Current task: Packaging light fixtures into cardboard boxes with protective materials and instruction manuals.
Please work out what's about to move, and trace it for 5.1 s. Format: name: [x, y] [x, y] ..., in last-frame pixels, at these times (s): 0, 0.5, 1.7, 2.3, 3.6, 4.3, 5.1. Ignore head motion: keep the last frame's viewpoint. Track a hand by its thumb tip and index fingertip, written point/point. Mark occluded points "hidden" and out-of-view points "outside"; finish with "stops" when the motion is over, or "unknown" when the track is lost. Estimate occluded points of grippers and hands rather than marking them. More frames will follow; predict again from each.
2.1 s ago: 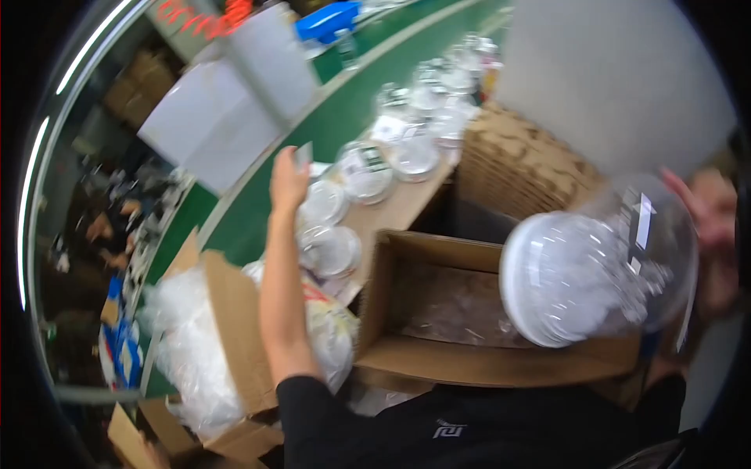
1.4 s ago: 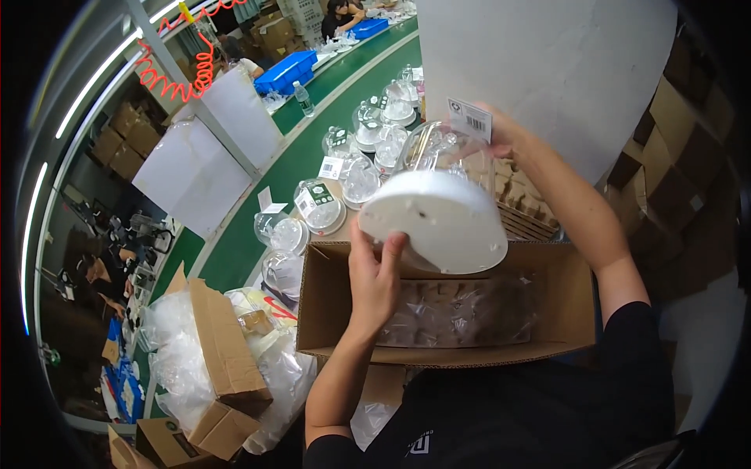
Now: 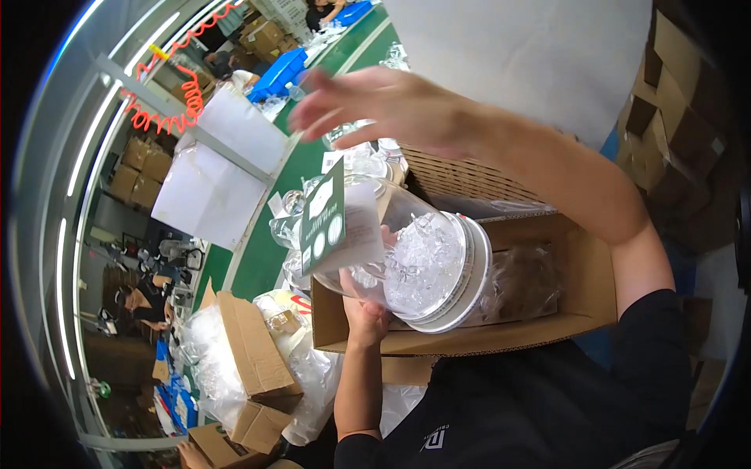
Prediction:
clear dome lamp with white base and green tag: [405, 256] [428, 268] [353, 243] [372, 268] [422, 309] [446, 281] [445, 285]
left hand: [374, 306]/[356, 230] [421, 328]/[391, 236] [394, 306]/[312, 283] [346, 339]/[331, 314] [378, 319]/[382, 315] [444, 274]/[460, 287] [421, 356]/[422, 355]
right hand: [312, 74]/[298, 127] [390, 225]/[378, 215] [265, 196]/[288, 168] [318, 212]/[332, 200] [429, 294]/[429, 289] [436, 280]/[442, 271] [445, 279]/[447, 272]

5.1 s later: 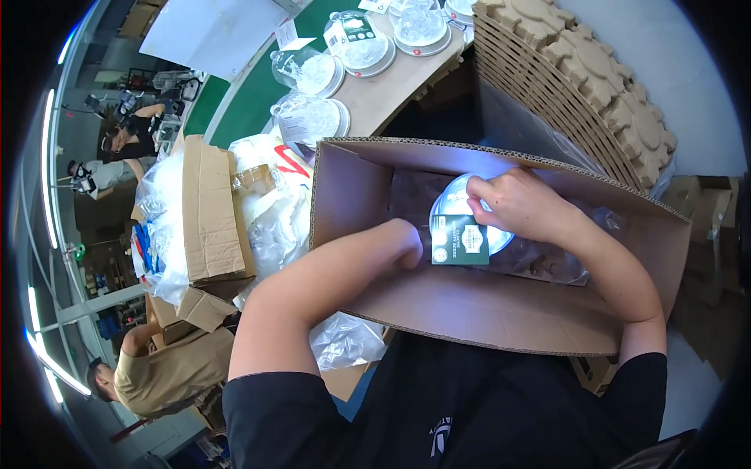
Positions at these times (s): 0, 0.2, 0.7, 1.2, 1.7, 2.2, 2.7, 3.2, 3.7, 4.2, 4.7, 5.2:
clear dome lamp with white base and green tag: [472, 213] [451, 226] [418, 213] [424, 220] [421, 219] [431, 219] [431, 221] [428, 224] [429, 227] [429, 220] [427, 217] [422, 216]
clear plastic liner sheet: [534, 256] [534, 256] [500, 246] [514, 226] [514, 226] [508, 238] [511, 239] [507, 244] [505, 247] [506, 232] [505, 228] [516, 233]
left hand: [403, 262]/[404, 258] [392, 270]/[392, 268] [382, 286]/[384, 278] [369, 288]/[368, 287] [388, 228]/[393, 208] [413, 243]/[432, 200] [409, 232]/[428, 206] [403, 243]/[422, 217] [408, 233]/[425, 208] [410, 228]/[421, 206] [411, 219]/[422, 204] [406, 221]/[416, 206]
right hand: [475, 206]/[482, 198] [464, 203]/[469, 195] [418, 202]/[424, 193] [416, 229]/[424, 222] [424, 228]/[428, 202] [513, 214]/[508, 204] [475, 213]/[477, 199] [465, 197]/[472, 189] [475, 211]/[472, 190] [514, 273]/[515, 252] [563, 260]/[563, 255] [613, 292]/[609, 284]

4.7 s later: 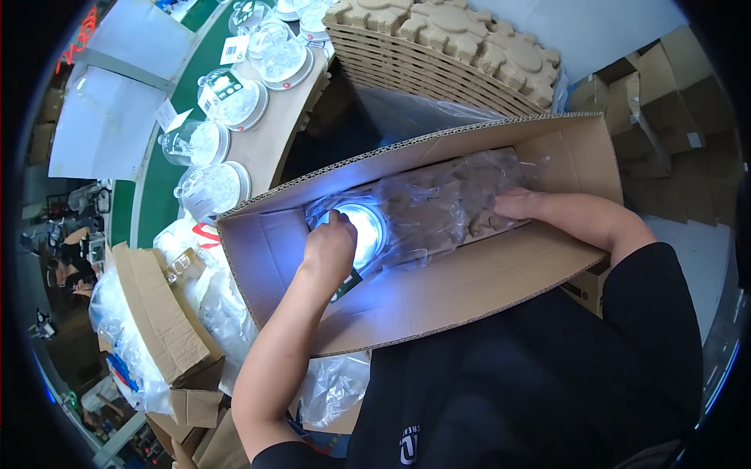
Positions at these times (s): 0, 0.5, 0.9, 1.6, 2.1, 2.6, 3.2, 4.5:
clear dome lamp with white base and green tag: [212, 190] [212, 190] [212, 190] [212, 190] [212, 190] [212, 190] [221, 186] [126, 206]
clear plastic liner sheet: [432, 211] [442, 210] [455, 209] [441, 208] [434, 203] [423, 207] [443, 216] [443, 216]
left hand: [336, 243]/[341, 225] [333, 247]/[335, 230] [421, 226]/[424, 222] [414, 206]/[424, 183] [445, 242]/[461, 228] [456, 271]/[457, 269] [192, 190]/[181, 184] [59, 220]/[64, 240]
right hand: [501, 211]/[498, 207] [560, 213]/[553, 209] [513, 235]/[505, 225] [488, 189]/[480, 169] [473, 183]/[463, 170] [474, 208]/[459, 194] [523, 184]/[494, 154] [537, 198]/[507, 167]

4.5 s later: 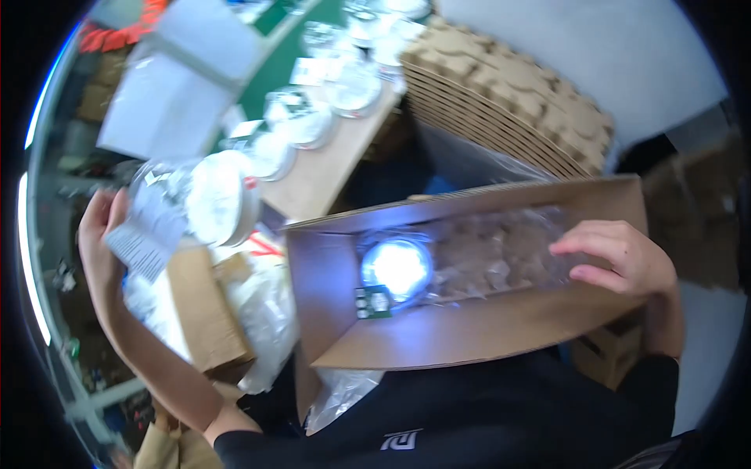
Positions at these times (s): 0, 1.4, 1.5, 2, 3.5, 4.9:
clear dome lamp with white base and green tag: [197, 199] [394, 177] [425, 190] [358, 249] [494, 258] [479, 257]
clear plastic liner sheet: [475, 257] [475, 257] [475, 257] [475, 257] [475, 257] [512, 261]
left hand: [122, 193]/[123, 213] outside/[248, 67] [295, 1]/[261, 62] [267, 158]/[314, 112] [496, 237]/[488, 223] [485, 275]/[487, 263]
right hand: [575, 276]/[556, 247] [502, 233]/[479, 170] [521, 253]/[502, 180] [506, 371]/[721, 204] [526, 239]/[501, 211] [500, 240]/[491, 225]

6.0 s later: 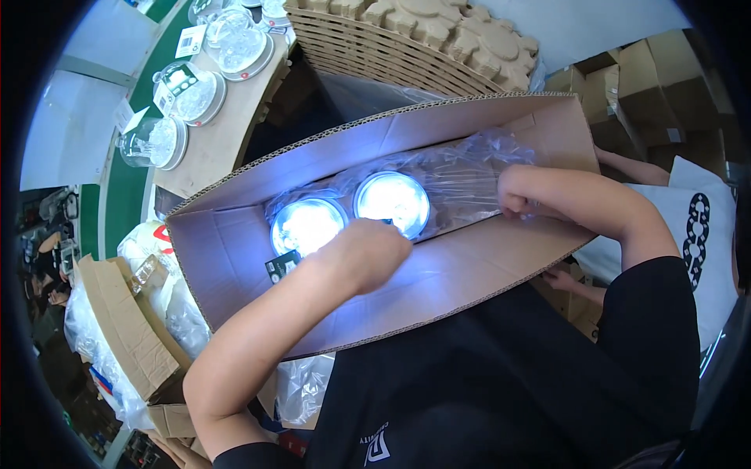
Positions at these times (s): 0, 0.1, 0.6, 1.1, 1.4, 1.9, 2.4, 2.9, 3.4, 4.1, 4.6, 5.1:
clear dome lamp with white base and green tag: [155, 143] [155, 143] [155, 143] [155, 143] [155, 143] [155, 143] [155, 143] [155, 143] [155, 143] [168, 141] [142, 139] [64, 144]
clear plastic liner sheet: [448, 185] [454, 183] [457, 191] [447, 185] [459, 187] [453, 188] [445, 187] [445, 189] [436, 178] [458, 172] stops
left hand: [387, 259]/[384, 258] [439, 260]/[440, 256] [456, 233]/[457, 225] [453, 223]/[454, 212] [449, 225]/[446, 226] [455, 242]/[455, 238] [458, 241]/[459, 230] [455, 243]/[447, 246] [488, 264]/[486, 248] [136, 132]/[122, 133] [104, 138]/[101, 143] unknown
right hand: [533, 210]/[520, 218] [536, 211]/[524, 219] [461, 198]/[462, 197] [461, 161]/[458, 154] [460, 156]/[462, 160] [471, 154]/[471, 146] [474, 192]/[459, 179] [464, 180]/[454, 171] [475, 193]/[475, 186] [512, 224]/[502, 185] [506, 223]/[494, 190] [456, 261]/[458, 194]

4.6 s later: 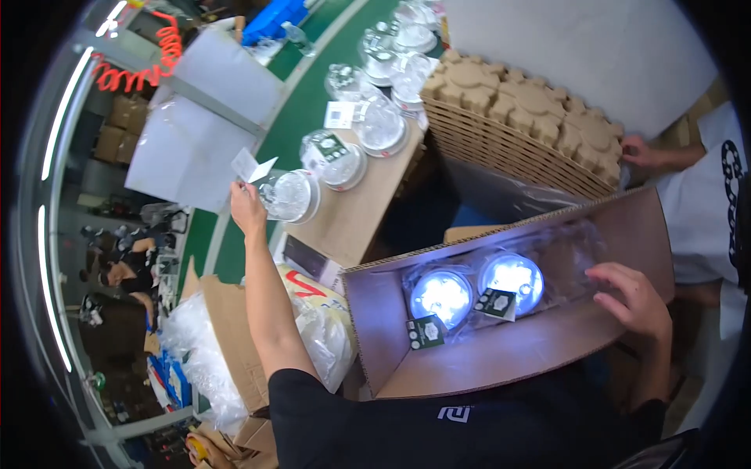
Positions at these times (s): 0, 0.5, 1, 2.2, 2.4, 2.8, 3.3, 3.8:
clear dome lamp with white base and green tag: [285, 195] [244, 192] [501, 259] [587, 294] [618, 302] [622, 270] [603, 272] [579, 271]
left hand: [246, 183]/[241, 186] [146, 223]/[156, 215] [329, 141]/[344, 141] [557, 175]/[555, 177] [591, 215]/[587, 206] [623, 249]/[629, 231] [619, 259]/[624, 244] [608, 269]/[609, 256]
right hand: [601, 299]/[595, 274] [573, 324]/[581, 283] [603, 339]/[694, 215] [620, 336]/[646, 336] [627, 351]/[666, 297] [661, 281]/[685, 231] [652, 262]/[659, 244] [623, 271]/[629, 258]

